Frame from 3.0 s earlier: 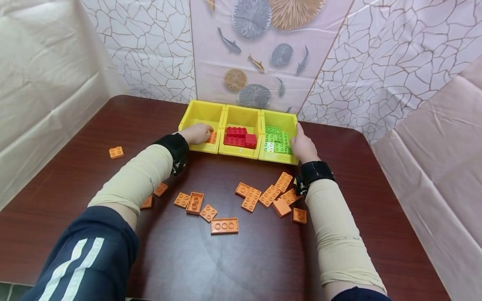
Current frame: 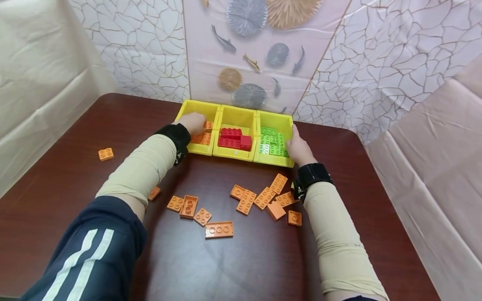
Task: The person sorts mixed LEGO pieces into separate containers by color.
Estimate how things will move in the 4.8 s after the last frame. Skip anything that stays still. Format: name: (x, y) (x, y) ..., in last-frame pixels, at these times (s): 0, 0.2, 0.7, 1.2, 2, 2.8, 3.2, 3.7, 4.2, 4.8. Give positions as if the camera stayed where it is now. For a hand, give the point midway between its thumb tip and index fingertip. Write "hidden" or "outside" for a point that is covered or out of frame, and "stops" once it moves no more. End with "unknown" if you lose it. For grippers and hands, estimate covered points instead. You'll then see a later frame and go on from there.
orange 2x4 LEGO plate: (285, 199) (285, 199) (285, 199) (285, 199) (271, 188) (231, 160) (203, 122) (207, 128) stops
orange 2x4 LEGO plate: (279, 183) (279, 183) (279, 183) (279, 183) (270, 177) stops
orange 2x4 LEGO plate: (264, 197) (264, 197) (264, 197) (264, 197) (254, 200) (240, 195) stops
orange 2x4 LEGO plate: (246, 201) (246, 201) (246, 201) (246, 201) (242, 205) (232, 205) stops
left hand: (209, 129) (211, 130) (211, 127) (262, 176) (272, 198) (232, 163) (209, 120) (211, 126) stops

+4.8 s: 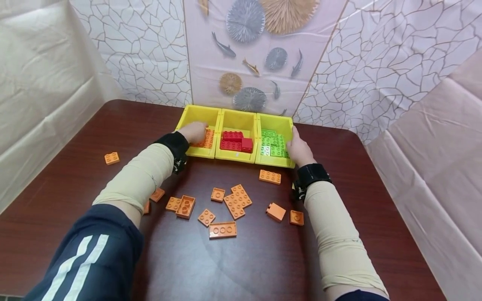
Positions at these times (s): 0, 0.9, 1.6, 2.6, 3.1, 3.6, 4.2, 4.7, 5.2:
orange 2x4 LEGO plate: (270, 176) (273, 177) (255, 169) (211, 122) (211, 130) (210, 130) (206, 129) stops
orange 2x4 LEGO plate: (242, 195) (242, 195) (242, 195) (242, 195) (242, 195) (242, 195) (242, 195) (243, 197) (221, 167)
left hand: (212, 129) (273, 180) (260, 167) (211, 123) (210, 130) (210, 131) (230, 155) (247, 190) (223, 168)

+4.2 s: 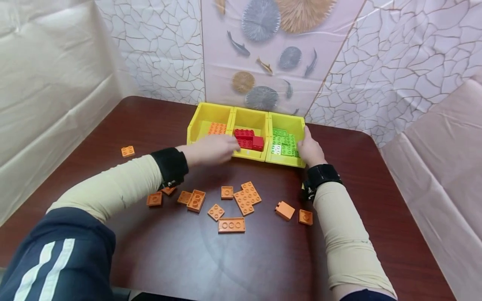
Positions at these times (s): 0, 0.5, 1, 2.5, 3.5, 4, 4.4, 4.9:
orange 2x4 LEGO plate: (252, 192) (253, 195) (232, 165) (223, 126) (222, 125) (218, 124) stops
orange 2x4 LEGO plate: (243, 203) (243, 203) (243, 203) (243, 203) (243, 203) (243, 203) (244, 207) (244, 184)
left hand: (241, 153) (258, 188) (235, 165) (222, 125) (225, 124) (233, 158) (251, 201) (246, 182)

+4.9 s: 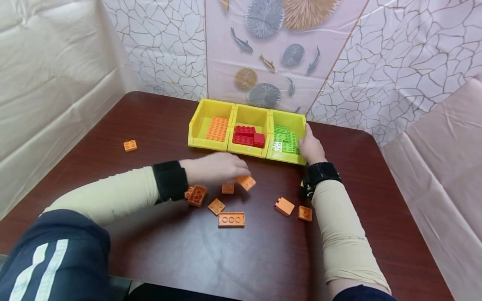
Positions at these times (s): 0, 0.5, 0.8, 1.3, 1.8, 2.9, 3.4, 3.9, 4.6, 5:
orange 2x4 LEGO plate: (245, 180) (214, 129) (214, 130) (214, 131) (212, 134) hidden hidden hidden hidden hidden
orange 2x4 LEGO plate: (231, 220) (231, 220) (231, 220) (231, 220) (231, 220) (226, 138) (213, 129) (213, 127) stops
left hand: (247, 178) (218, 135) (220, 136) (221, 139) (242, 195) (235, 142) (222, 124) (218, 129) (206, 138) (193, 168)

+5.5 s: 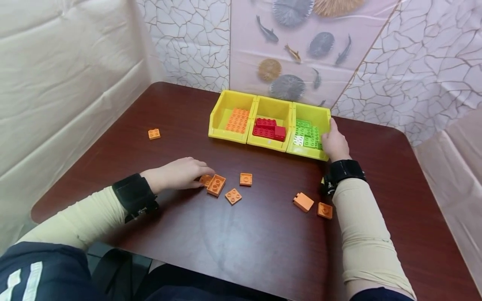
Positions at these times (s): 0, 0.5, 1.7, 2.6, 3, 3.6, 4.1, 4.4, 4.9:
orange 2x2 LEGO plate: (206, 180) (232, 121) (240, 117) hidden hidden hidden hidden hidden hidden
orange 2x2 LEGO plate: (246, 179) (246, 179) (246, 179) (250, 177) (233, 112) (236, 112) (237, 113) stops
left hand: (215, 179) (238, 126) (247, 119) (257, 175) (241, 118) (243, 114) (245, 115) (244, 114) (248, 113)

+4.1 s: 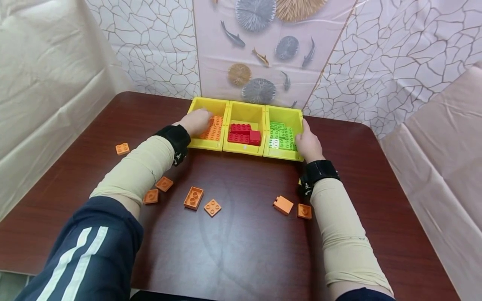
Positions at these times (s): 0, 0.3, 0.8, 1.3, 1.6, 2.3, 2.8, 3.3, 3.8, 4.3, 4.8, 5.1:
orange 2x2 LEGO plate: (212, 207) (212, 207) (212, 207) (212, 207) (212, 207) (213, 206) (213, 121) (221, 112) (220, 114) stops
left hand: (218, 120) (217, 120) (221, 118) (219, 121) (216, 132) (219, 207) (220, 129) (224, 114) stops

